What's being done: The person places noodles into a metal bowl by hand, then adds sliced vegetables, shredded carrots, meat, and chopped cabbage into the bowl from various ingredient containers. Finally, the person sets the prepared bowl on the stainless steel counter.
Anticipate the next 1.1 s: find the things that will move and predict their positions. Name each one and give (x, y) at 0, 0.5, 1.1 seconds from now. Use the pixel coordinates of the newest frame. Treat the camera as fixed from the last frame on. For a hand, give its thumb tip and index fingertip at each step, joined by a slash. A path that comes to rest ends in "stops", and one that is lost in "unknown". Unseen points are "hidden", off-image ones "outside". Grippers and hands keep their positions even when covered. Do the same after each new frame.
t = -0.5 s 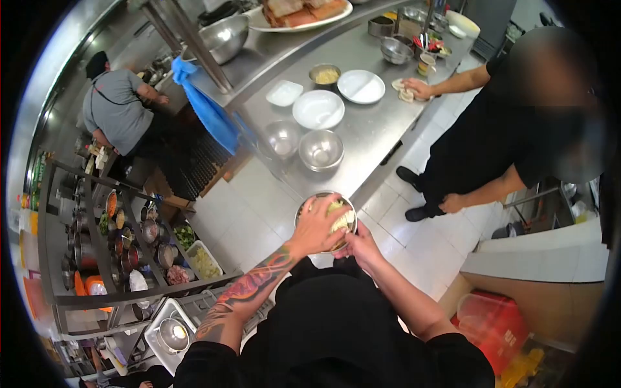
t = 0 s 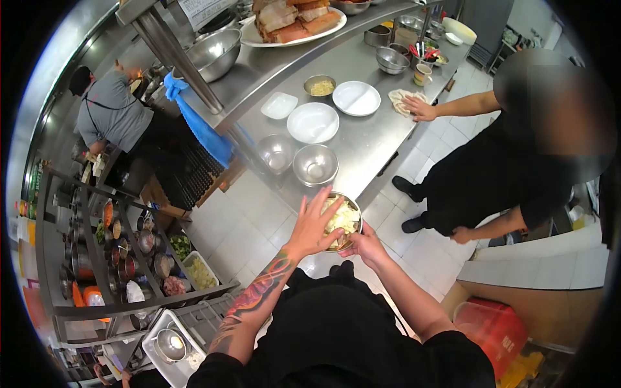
metal bowl of chopped cabbage and ingredients: (336, 220) (361, 163) (365, 159)
left hand: (341, 229)/(338, 195) (266, 267)/(255, 249) (243, 294)/(238, 287)
right hand: (350, 233)/(348, 218) (372, 177)/(374, 165) (351, 270)/(359, 262)

